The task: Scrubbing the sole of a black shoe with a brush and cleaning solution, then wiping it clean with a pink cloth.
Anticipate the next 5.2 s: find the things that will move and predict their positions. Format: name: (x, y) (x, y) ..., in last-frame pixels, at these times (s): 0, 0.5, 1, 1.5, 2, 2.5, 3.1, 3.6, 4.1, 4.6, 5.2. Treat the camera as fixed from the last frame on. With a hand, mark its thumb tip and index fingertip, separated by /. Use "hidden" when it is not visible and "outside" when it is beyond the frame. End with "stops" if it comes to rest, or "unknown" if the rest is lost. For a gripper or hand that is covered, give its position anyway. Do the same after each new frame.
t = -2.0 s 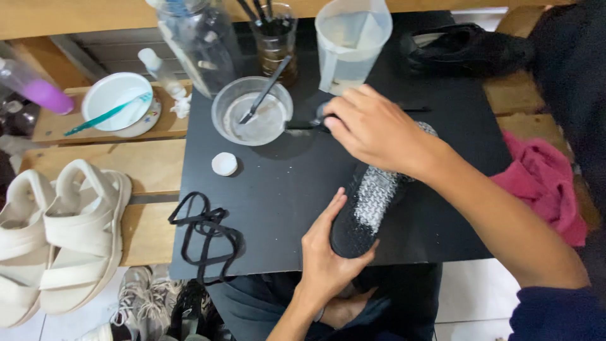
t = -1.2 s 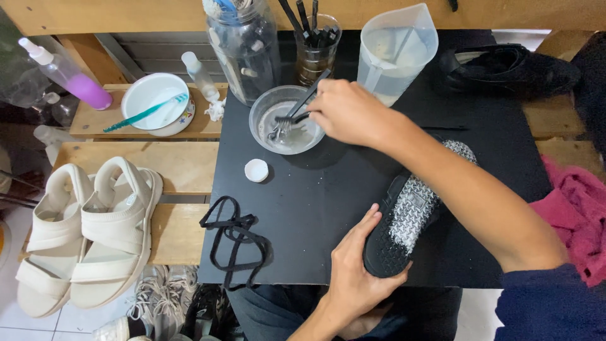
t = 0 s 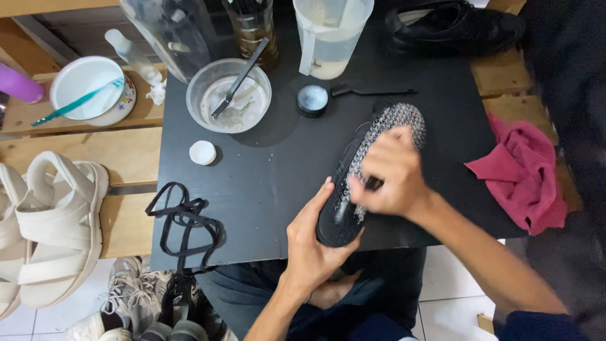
black shoe with soapy sole: (367, 172) (369, 175) (365, 174) (367, 173) (374, 175) (374, 176) (380, 176) (378, 179) (376, 180) (373, 178) (369, 176)
black toothbrush-style brush: (366, 189) (376, 173) (382, 161) (375, 172) (368, 195) (378, 188) (382, 193) (385, 185) (399, 162) (404, 148) (401, 141)
left hand: (360, 229)/(331, 184) (362, 230)/(334, 186) (361, 229)/(334, 185) (361, 227)/(335, 185) (362, 229)/(342, 190) (366, 229)/(338, 189) (370, 228)/(346, 192) (368, 231)/(344, 193) (369, 235)/(346, 197) (364, 229)/(339, 195) (362, 231)/(333, 193)
right hand: (349, 173)/(375, 184) (361, 159)/(384, 170) (368, 145)/(392, 156) (366, 158)/(383, 169) (352, 184)/(372, 193) (361, 172)/(381, 183) (365, 179)/(386, 190) (373, 169)/(386, 184) (387, 145)/(404, 161) (394, 132)/(410, 147) (390, 125)/(407, 141)

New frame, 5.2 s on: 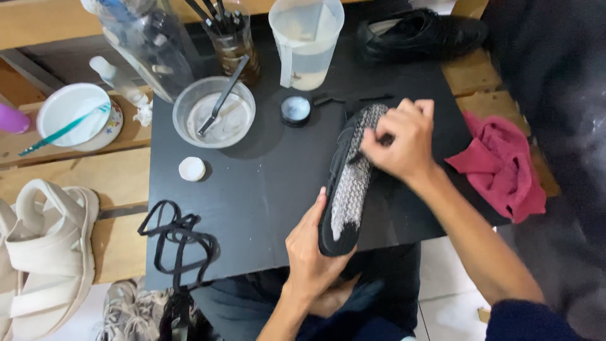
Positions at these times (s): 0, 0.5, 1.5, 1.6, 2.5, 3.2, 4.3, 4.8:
black toothbrush-style brush: (381, 143) (373, 156) (356, 189) (368, 155) (370, 159) (357, 184) (364, 200) (359, 205)
right hand: (370, 129)/(386, 143) (361, 144)/(373, 157) (339, 177)/(362, 185) (359, 145)/(367, 156) (362, 144)/(374, 160) (349, 168)/(360, 188) (355, 177)/(373, 196) (349, 185)/(365, 201)

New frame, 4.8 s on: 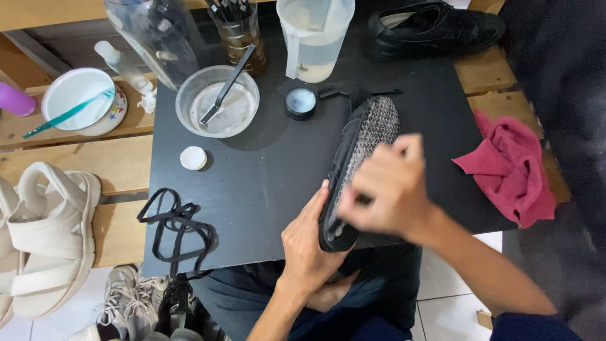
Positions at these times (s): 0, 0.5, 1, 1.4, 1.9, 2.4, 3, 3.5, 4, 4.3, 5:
black shoe with soapy sole: (358, 172) (356, 166) (355, 170) (354, 170) (352, 172) (347, 171) (333, 172) (332, 169) (333, 168) (331, 166) (342, 162)
black toothbrush-style brush: (360, 202) (347, 224) (347, 232) (367, 185) (366, 180) (360, 178) (329, 98) (256, 97) (246, 98) (273, 83) (363, 178)
left hand: (354, 228)/(325, 191) (344, 234)/(320, 187) (335, 219)/(321, 188) (350, 227)/(320, 186) (347, 226)/(315, 188) (345, 227)/(311, 186) (336, 224)/(296, 182) (338, 224)/(294, 181) (339, 221)/(293, 181) (337, 221)/(294, 178) (348, 217)/(305, 173)
right hand: (350, 181)/(366, 198) (338, 207)/(356, 218) (336, 214)/(357, 222) (355, 166)/(374, 182) (355, 161)/(374, 176) (355, 161)/(369, 174) (330, 100)/(340, 108) (265, 98)/(263, 101) (253, 100)/(245, 92) (266, 84)/(262, 82) (340, 178)/(378, 170)

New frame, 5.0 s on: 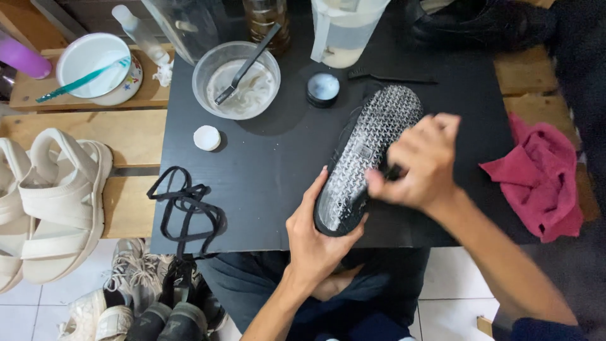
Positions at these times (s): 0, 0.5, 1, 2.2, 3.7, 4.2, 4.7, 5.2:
black shoe with soapy sole: (365, 159) (369, 160) (369, 163) (368, 162) (359, 162) (356, 165) stops
black toothbrush-style brush: (385, 177) (380, 179) (378, 184) (373, 207) (385, 192) (388, 169) (383, 173) (375, 176)
left hand: (366, 217)/(325, 167) (368, 219)/(325, 171) (368, 220)/(326, 173) (362, 220)/(324, 172) (353, 227)/(314, 175) (357, 220)/(313, 177) stops
right hand: (361, 175)/(402, 171) (356, 171)/(390, 171) (354, 179)/(388, 176) (353, 201)/(383, 195) (364, 185)/(393, 187) (372, 159)/(399, 167) (364, 165)/(394, 169) (356, 165)/(387, 173)

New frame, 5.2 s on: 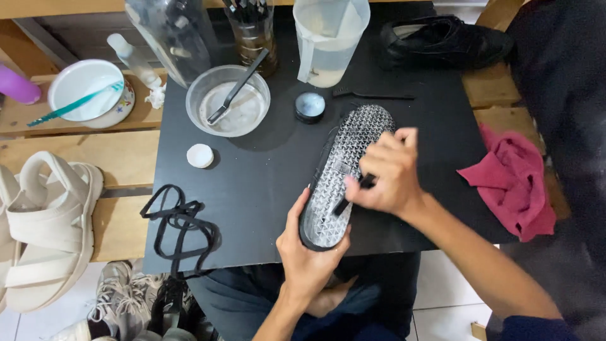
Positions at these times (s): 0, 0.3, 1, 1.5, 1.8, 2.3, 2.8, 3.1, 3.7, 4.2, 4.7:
black shoe with soapy sole: (345, 176) (347, 177) (350, 176) (355, 178) (360, 178) (366, 183) (366, 188) (365, 186) (369, 195) (369, 193) (362, 205)
black toothbrush-style brush: (363, 185) (366, 185) (364, 187) (368, 202) (365, 227) (370, 230) (368, 208) (357, 226) (381, 203) (394, 201) (441, 161)
left hand: (348, 228)/(305, 189) (348, 230)/(306, 191) (352, 229)/(311, 190) (355, 235)/(317, 194) (359, 234)/(323, 195) (356, 230)/(329, 198) (365, 249)/(331, 202) (363, 250)/(330, 200) (366, 253)/(331, 201) (366, 250)/(328, 201) (327, 257)/(315, 196)
right hand: (345, 175)/(374, 181) (352, 165)/(380, 173) (347, 177)/(375, 185) (353, 193)/(383, 198) (348, 217)/(379, 218) (354, 223)/(381, 219) (358, 200)/(379, 201) (341, 220)/(365, 214) (362, 197)/(388, 196) (379, 190)/(403, 199) (419, 144)/(445, 167)

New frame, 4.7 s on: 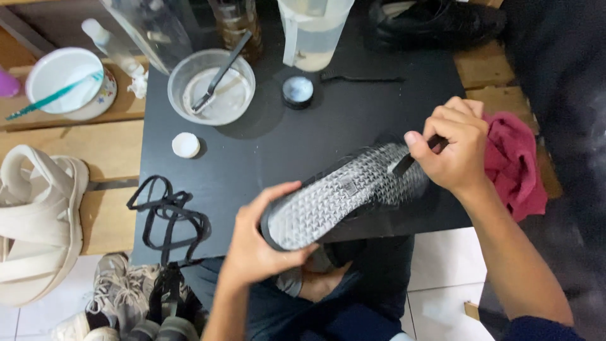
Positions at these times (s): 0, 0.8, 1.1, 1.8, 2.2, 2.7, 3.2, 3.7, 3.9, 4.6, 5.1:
black shoe with soapy sole: (347, 193) (364, 203) (364, 197) (372, 200) (375, 210) (377, 217) (377, 216) (376, 216) (375, 214) stops
black toothbrush-style brush: (428, 147) (335, 133) (327, 122) (332, 128) (318, 176) (319, 188) (327, 191) (331, 198) (338, 176) (361, 149) (368, 150)
left hand: (313, 248)/(300, 187) (319, 217)/(324, 169) (324, 210)/(330, 165) (333, 216)/(324, 176) (306, 201)/(312, 184) (332, 225)/(319, 191) (315, 226)/(323, 192) (317, 227)/(318, 196) (329, 235)/(339, 176) (329, 237)/(340, 175) (325, 238)/(342, 175)
right hand: (406, 130)/(433, 153) (304, 126)/(345, 123) (295, 127)/(338, 120) (305, 125)/(344, 114) (286, 185)/(330, 158) (291, 178)/(330, 159) (300, 197)/(335, 174) (302, 205)/(339, 180) (316, 167)/(353, 162) (334, 149)/(371, 137) (344, 147)/(381, 136)

